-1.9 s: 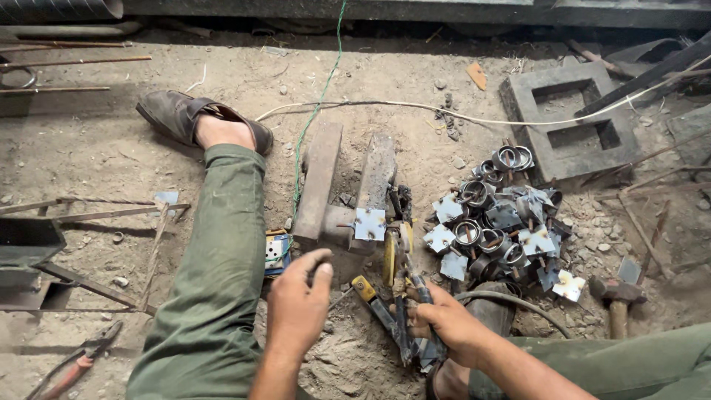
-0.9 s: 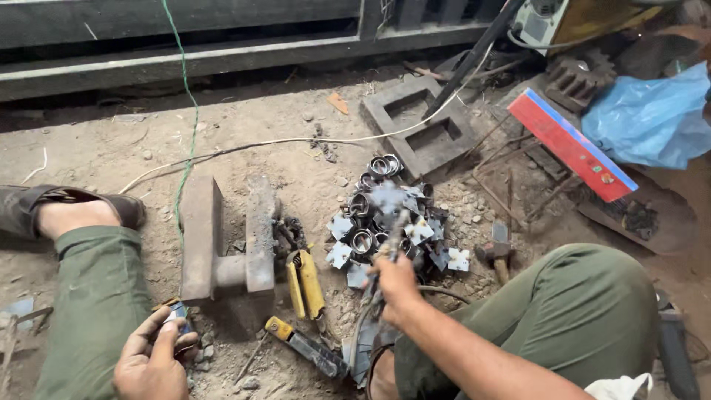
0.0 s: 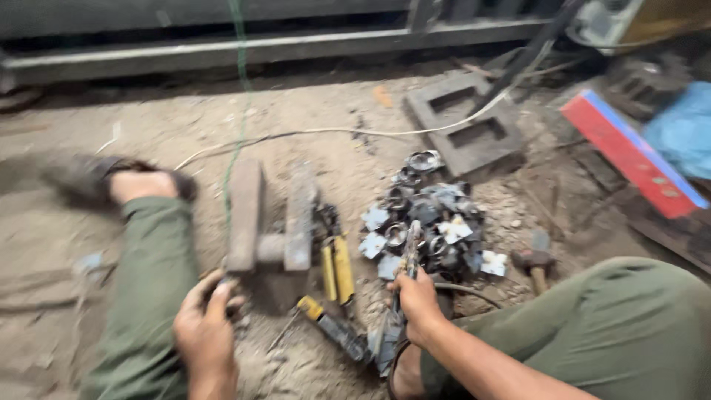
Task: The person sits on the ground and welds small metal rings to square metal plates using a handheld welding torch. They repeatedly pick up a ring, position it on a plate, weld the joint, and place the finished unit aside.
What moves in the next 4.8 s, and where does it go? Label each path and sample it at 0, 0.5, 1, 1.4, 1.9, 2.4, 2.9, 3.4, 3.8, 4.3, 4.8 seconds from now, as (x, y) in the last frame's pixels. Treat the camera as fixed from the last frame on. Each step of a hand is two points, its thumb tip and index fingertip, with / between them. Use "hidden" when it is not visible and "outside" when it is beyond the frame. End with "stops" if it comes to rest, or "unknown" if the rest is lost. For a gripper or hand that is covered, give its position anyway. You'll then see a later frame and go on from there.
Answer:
black pliers: (408, 270) outside hidden hidden hidden outside stops
metal ring with cross pin: hidden hidden outside outside outside (162, 348) (302, 279) (298, 293) (301, 295) (305, 293) (280, 253)
left hand: (223, 287)/(221, 274) outside outside outside outside (166, 371)/(158, 317) (308, 303)/(294, 255) (311, 317)/(278, 244) (312, 320)/(277, 243) (293, 310)/(288, 303) (238, 283)/(219, 260)
right hand: (395, 281)/(394, 274) outside/(319, 379) (321, 375)/(314, 375) (341, 367)/(326, 357) (337, 366)/(319, 352) (319, 293)/(305, 253) (329, 277)/(320, 252) (318, 321)/(304, 254) (322, 319)/(311, 265) (317, 320)/(311, 259) (296, 273)/(289, 235)

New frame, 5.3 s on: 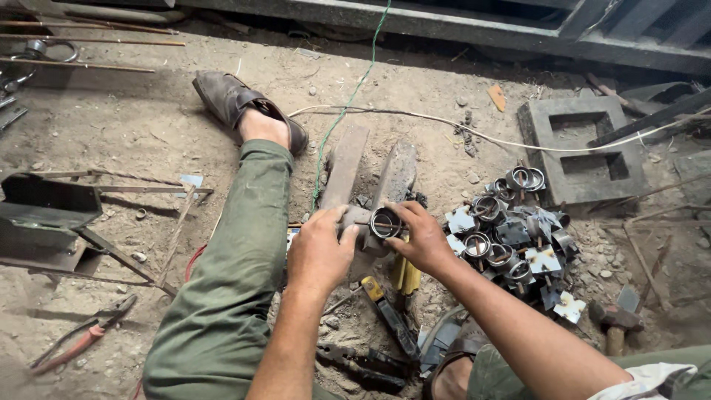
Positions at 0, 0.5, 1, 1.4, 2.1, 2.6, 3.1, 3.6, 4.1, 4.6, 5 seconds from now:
metal ring with cross pin: (386, 222) (388, 221) (386, 221) (404, 221) (408, 221) (401, 215) (411, 210) (403, 212) (407, 213) (406, 218) (406, 222)
left hand: (355, 226)/(343, 207) (354, 229)/(344, 209) (362, 230)/(355, 215) (381, 219)/(379, 213) (382, 222)/(378, 211) (378, 223)/(375, 215) (382, 227)/(381, 217) (380, 230)/(387, 221) (383, 234)/(385, 224) (377, 230)/(374, 219) (371, 225)/(369, 213)
right hand: (387, 242)/(388, 204) (401, 248)/(407, 205) (407, 248)/(407, 222) (423, 224)/(416, 224) (434, 222)/(423, 219) (444, 224)/(433, 205) (484, 199)/(454, 185) (509, 193)/(477, 182) (514, 191)/(475, 185) (467, 221)/(456, 209) (459, 218)/(453, 210)

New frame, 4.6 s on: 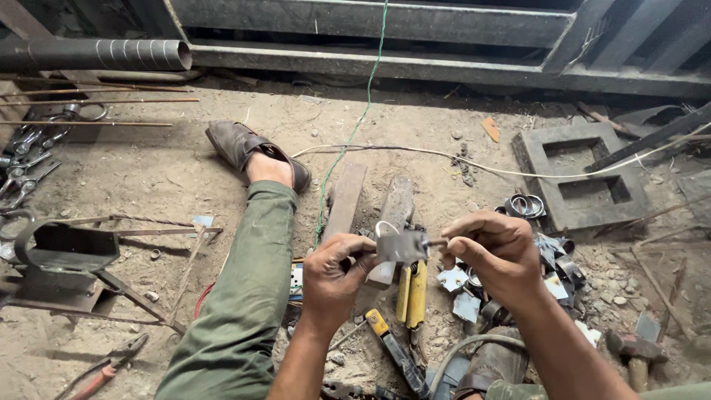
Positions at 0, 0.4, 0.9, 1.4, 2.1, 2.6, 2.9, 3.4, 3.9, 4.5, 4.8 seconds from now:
metal ring with cross pin: (402, 246) (403, 249) (412, 238) (408, 254) (403, 262) (409, 264) (406, 248) (391, 247) (388, 252) stops
left hand: (377, 258)/(373, 248) (370, 253)/(368, 242) (386, 259)/(376, 249) (393, 270)/(390, 256) (360, 262)/(374, 239) (397, 271)/(390, 244) (350, 246)/(347, 233) (354, 249)/(351, 239) (353, 253)/(350, 244) (357, 250)/(352, 240) (361, 253)/(355, 242)
right hand: (459, 246)/(449, 235) (453, 244)/(446, 236) (451, 222)/(440, 227) (416, 251)/(404, 255) (417, 248)/(404, 257) (412, 256)/(401, 261) (438, 233)/(430, 241) (420, 248)/(413, 254) (423, 250)/(414, 257) (444, 335)/(443, 328) (446, 358)/(439, 354)

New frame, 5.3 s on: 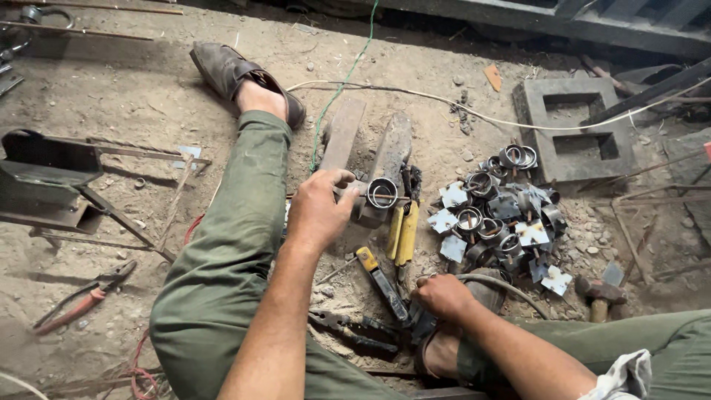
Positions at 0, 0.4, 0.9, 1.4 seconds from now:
left hand: (354, 190)/(349, 179) (355, 190)/(349, 179) (358, 195)/(353, 186) (360, 203)/(359, 190)
right hand: (423, 299)/(423, 298) (425, 303)/(428, 299) (446, 288)/(443, 283) (438, 293)/(442, 287)

